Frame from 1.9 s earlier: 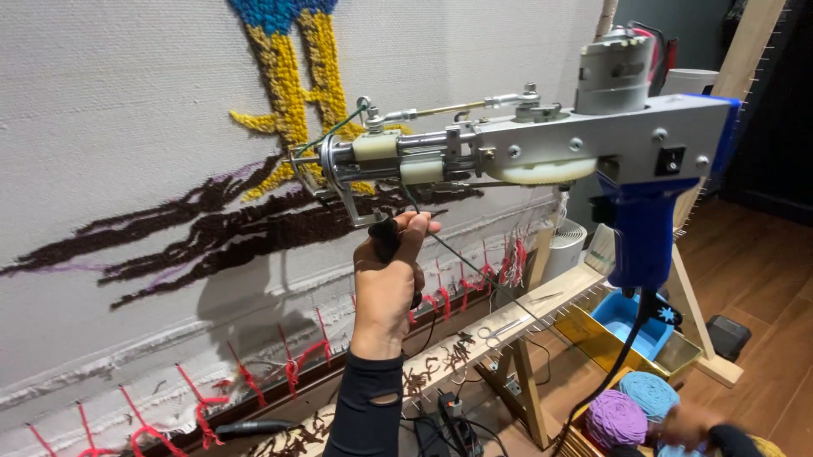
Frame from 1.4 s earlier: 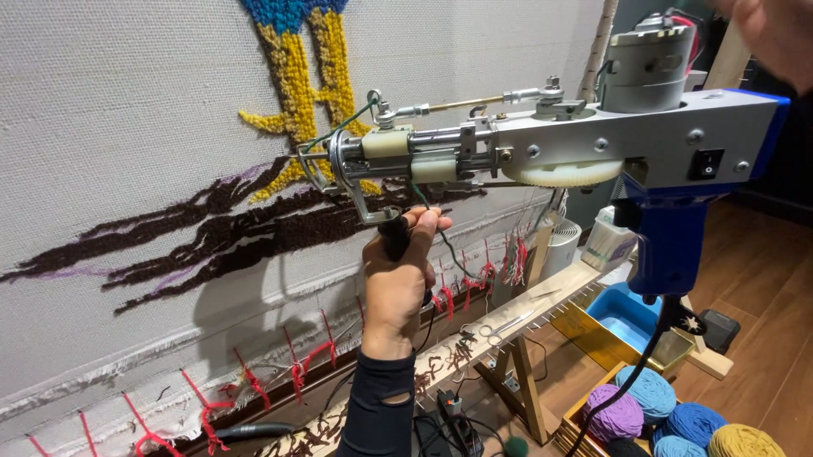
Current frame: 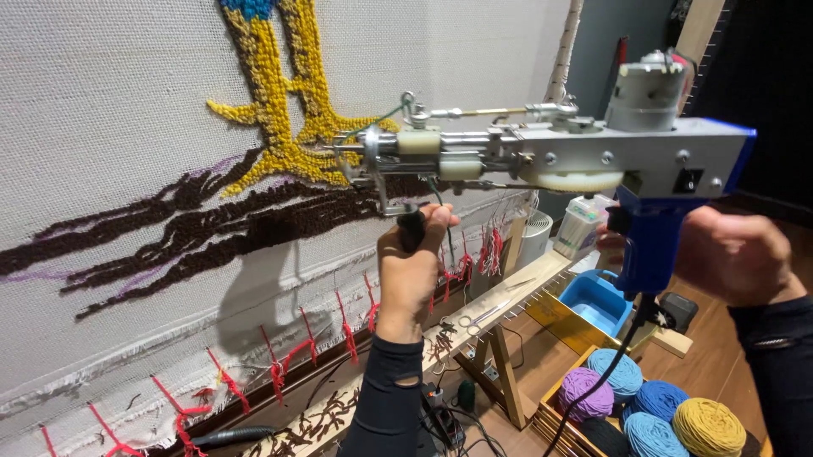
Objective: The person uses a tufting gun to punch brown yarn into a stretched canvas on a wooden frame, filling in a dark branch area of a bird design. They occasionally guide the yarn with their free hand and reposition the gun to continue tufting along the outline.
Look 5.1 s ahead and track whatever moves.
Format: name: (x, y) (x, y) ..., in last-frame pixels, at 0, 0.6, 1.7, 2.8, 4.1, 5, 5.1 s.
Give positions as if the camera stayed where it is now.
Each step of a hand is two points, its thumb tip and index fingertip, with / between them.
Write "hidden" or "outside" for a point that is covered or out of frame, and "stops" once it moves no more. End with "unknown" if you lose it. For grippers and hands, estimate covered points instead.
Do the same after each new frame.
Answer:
silver and blue tufting gun: (584, 159) (598, 201) (612, 212) (508, 207) (505, 207) (518, 209) (517, 210)
left hand: (443, 215)/(451, 214) (478, 245)/(487, 240) (497, 239)/(503, 242) (474, 244)/(470, 245) (462, 237)/(461, 229) stops
right hand: (674, 221)/(612, 215) (672, 243)/(625, 254) (673, 249)/(631, 264) (426, 145)/(425, 139) (433, 150)/(432, 148) (448, 146)/(450, 144) (439, 151)/(435, 148)

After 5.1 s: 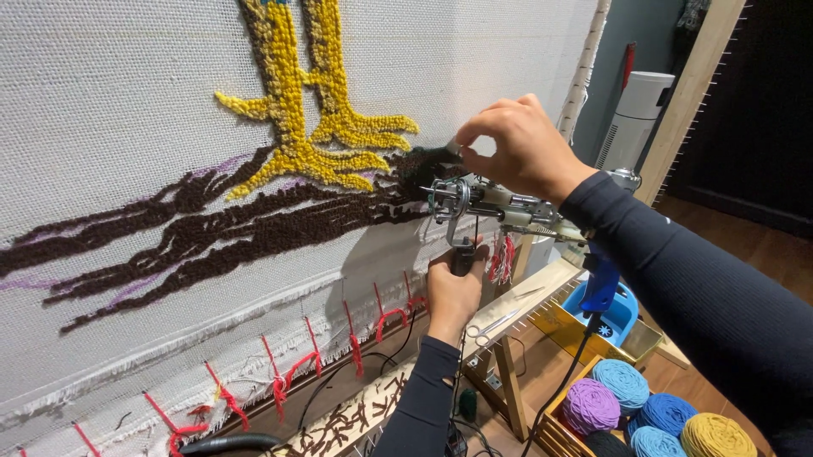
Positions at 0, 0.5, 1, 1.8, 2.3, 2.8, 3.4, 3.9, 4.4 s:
silver and blue tufting gun: (546, 221) (538, 221) (562, 220) (552, 222) (572, 225) (597, 236) (607, 242) stops
left hand: (484, 252)/(482, 241) (483, 254)/(479, 244) (481, 257)/(472, 273) (485, 262)/(477, 277) (482, 267)/(477, 285) (495, 277)/(495, 285) (508, 270)/(507, 267) (508, 267)/(508, 256) (496, 268)/(499, 257)
right hand: (467, 155)/(463, 151) (444, 150)/(441, 144) (461, 152)/(463, 145) (453, 152)/(448, 144) (485, 152)/(478, 153) (495, 168)/(490, 166) (502, 147)/(481, 156) (440, 145)/(423, 139) (457, 135)/(437, 131)

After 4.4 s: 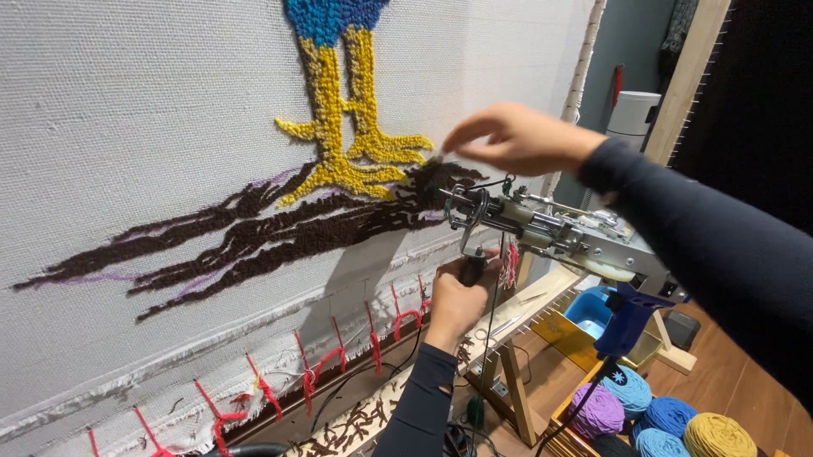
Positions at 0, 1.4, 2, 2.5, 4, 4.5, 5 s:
silver and blue tufting gun: (587, 244) (592, 218) (629, 255) (658, 274) (628, 282) (577, 267) (552, 275)
left hand: (496, 266)/(498, 256) (486, 257)/(486, 251) (513, 276)/(515, 275) (500, 291)/(459, 236) (430, 291)/(406, 300) (420, 309)/(422, 274) (404, 313)/(416, 305)
right hand: (460, 151)/(443, 148) (678, 277)/(624, 290) (719, 317)/(649, 321) (761, 352)/(674, 345) (695, 345)/(640, 337) (649, 334)/(587, 331) (629, 337)/(579, 340)

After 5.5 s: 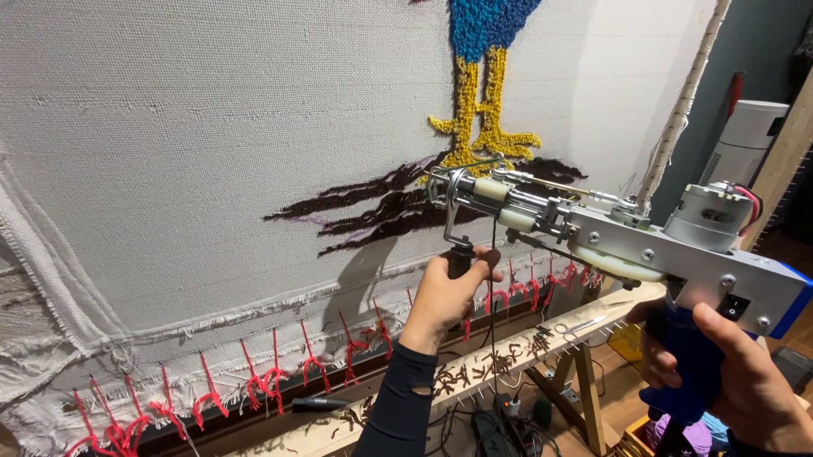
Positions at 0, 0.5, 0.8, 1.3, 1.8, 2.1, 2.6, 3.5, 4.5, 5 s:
silver and blue tufting gun: (629, 248) (609, 245) (606, 246) (582, 246) (552, 253) (544, 246) (534, 239) (536, 238) (552, 231) (609, 250)
left hand: (484, 265)/(492, 256) (470, 262)/(479, 256) (469, 264)/(480, 260) (452, 252)/(454, 245) (404, 236)/(397, 240) (398, 237)/(381, 245) (394, 226)/(376, 230) (398, 220)/(375, 224) (407, 209)/(377, 210) (466, 250)/(473, 227)
right hand: (697, 308)/(645, 318) (676, 304)/(632, 319) (672, 304)/(624, 319) (633, 311)/(612, 324) (538, 308)/(544, 332) (554, 327)/(530, 327) (541, 328)/(525, 321) (540, 322)/(524, 316) (547, 302)/(529, 298) (640, 351)/(587, 329)

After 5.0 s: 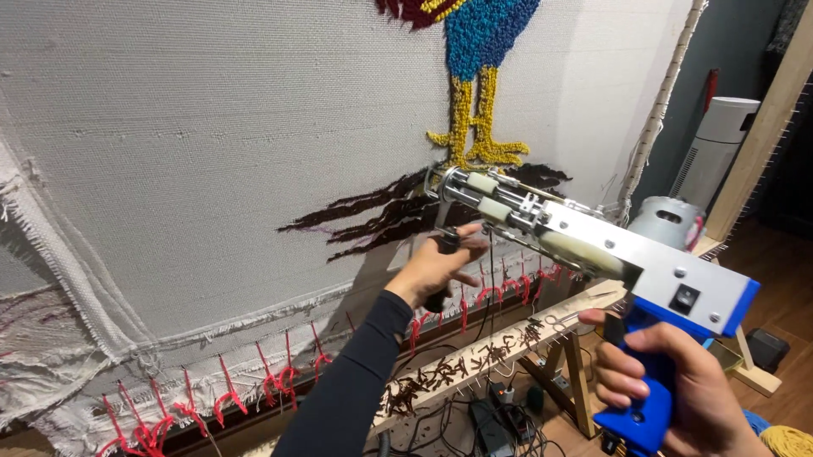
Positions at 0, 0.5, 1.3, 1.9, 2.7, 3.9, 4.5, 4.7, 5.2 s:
silver and blue tufting gun: (603, 248) (637, 253) (634, 258) (619, 255) (601, 242) (559, 231) (563, 226) (565, 225) (570, 223)
left hand: (470, 250)/(475, 229) (514, 249)/(516, 252) (448, 253)/(458, 234) (497, 260)/(507, 262) (491, 262)/(491, 267) (417, 240)/(405, 235) (416, 243)/(405, 236) (420, 239)/(408, 232) (425, 235)/(409, 224)
right hand: (634, 340)/(586, 322) (679, 352)/(645, 337) (692, 360)/(642, 333) (673, 351)/(654, 350) (650, 330)/(623, 327) (570, 309)/(542, 305) (573, 305)/(552, 301) (574, 302)/(556, 300) (577, 299)/(559, 297)

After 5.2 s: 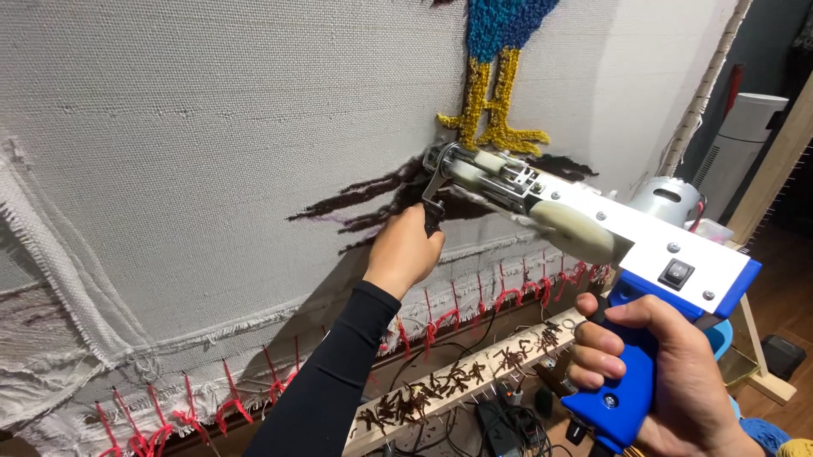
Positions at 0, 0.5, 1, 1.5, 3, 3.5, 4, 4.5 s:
silver and blue tufting gun: (603, 226) (655, 229) (723, 248) (702, 222) (668, 251) (644, 261) (643, 279) (636, 282)
left hand: (440, 232)/(422, 220) (506, 240)/(505, 227) (577, 229)/(580, 234) (457, 179)/(434, 169) (536, 268)/(528, 255) (500, 279)/(506, 283) (504, 288)/(505, 288) (494, 301)/(504, 305)
right hand: (613, 310)/(591, 306) (720, 340)/(653, 317) (786, 373)/(710, 340) (755, 335)/(699, 307) (727, 352)/(675, 324) (701, 351)/(656, 317) (697, 359)/(671, 348) (689, 369)/(669, 345)

